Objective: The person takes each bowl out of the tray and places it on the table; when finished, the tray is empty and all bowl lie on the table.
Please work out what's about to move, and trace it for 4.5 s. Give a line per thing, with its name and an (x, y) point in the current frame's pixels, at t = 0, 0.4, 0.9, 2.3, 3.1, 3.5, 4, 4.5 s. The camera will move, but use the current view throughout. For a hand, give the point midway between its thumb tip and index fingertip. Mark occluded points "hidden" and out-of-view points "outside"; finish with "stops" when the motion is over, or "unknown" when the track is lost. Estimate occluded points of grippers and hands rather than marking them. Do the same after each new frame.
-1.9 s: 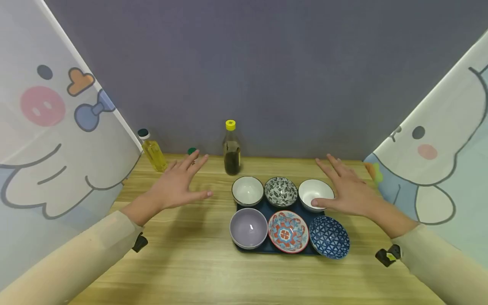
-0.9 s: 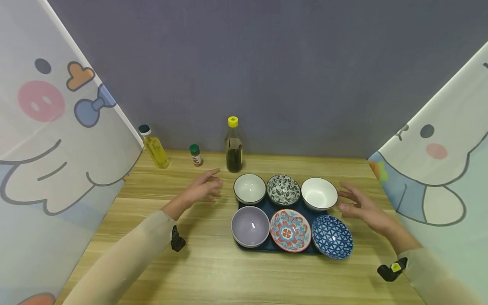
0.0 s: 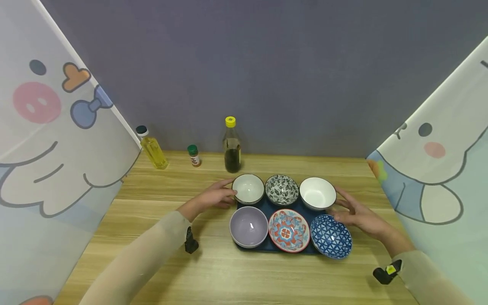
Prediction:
small off-white bowl with dark rim: (248, 190) (248, 189) (248, 190) (216, 191) stops
left hand: (233, 188) (234, 187) (234, 185) (199, 187) (196, 190) (194, 188) (196, 180) (229, 169)
right hand: (339, 204) (339, 205) (340, 204) (334, 202) (330, 203) stops

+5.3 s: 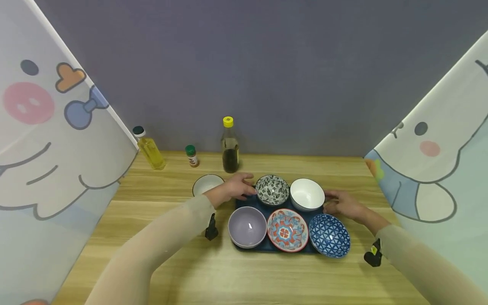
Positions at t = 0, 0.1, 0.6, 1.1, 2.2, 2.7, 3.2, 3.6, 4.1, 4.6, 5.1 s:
black-and-white floral bowl: (272, 191) (272, 191) (272, 190) (273, 190) (255, 177) (210, 179) (176, 186) (167, 187) (169, 194) stops
left hand: (255, 186) (256, 186) (260, 189) (261, 184) (238, 172) (190, 176) (152, 186) (143, 190) (148, 198) (149, 198) (151, 202)

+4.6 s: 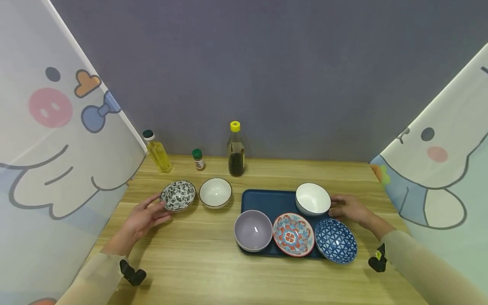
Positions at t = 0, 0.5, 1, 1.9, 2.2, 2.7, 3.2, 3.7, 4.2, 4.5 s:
left hand: (156, 200) (158, 204) (155, 197) (236, 170) (267, 173) (294, 190) (301, 198) stops

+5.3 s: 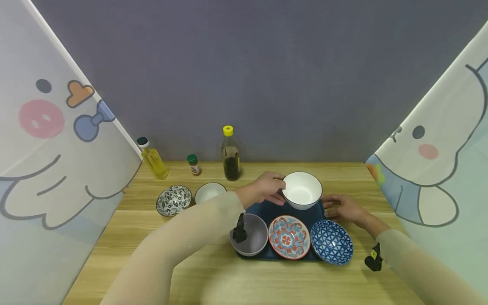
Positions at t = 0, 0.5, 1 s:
larger white bowl with dark rim: (302, 190) (267, 183) (219, 176)
left hand: (288, 184) (252, 178) (201, 173)

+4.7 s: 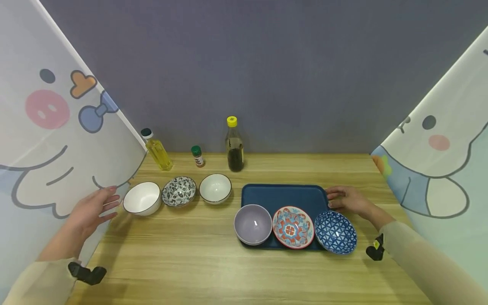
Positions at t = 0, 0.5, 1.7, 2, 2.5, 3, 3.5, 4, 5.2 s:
lavender bowl: (253, 225) (253, 225) (253, 225) (253, 225) (253, 224) (253, 224) (251, 225) (241, 221) (221, 226)
left hand: (108, 190) (152, 186) (235, 221) (239, 225) (238, 224) (237, 222) (234, 221) (222, 219) (204, 225)

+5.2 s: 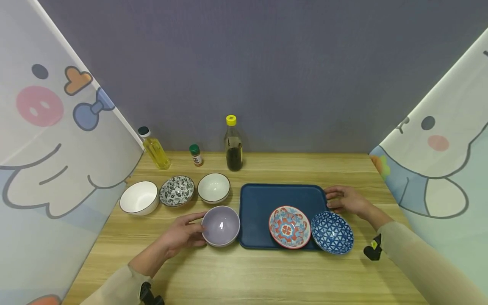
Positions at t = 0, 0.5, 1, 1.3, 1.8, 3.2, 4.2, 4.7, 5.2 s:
red and light-blue patterned bowl: (290, 227) (290, 227) (290, 227) (290, 227) (290, 227) (290, 227) (291, 228) (289, 222) (271, 209)
left hand: (203, 225) (202, 225) (195, 218) (198, 206) (240, 202) (277, 224) (279, 221) (277, 215) (254, 202)

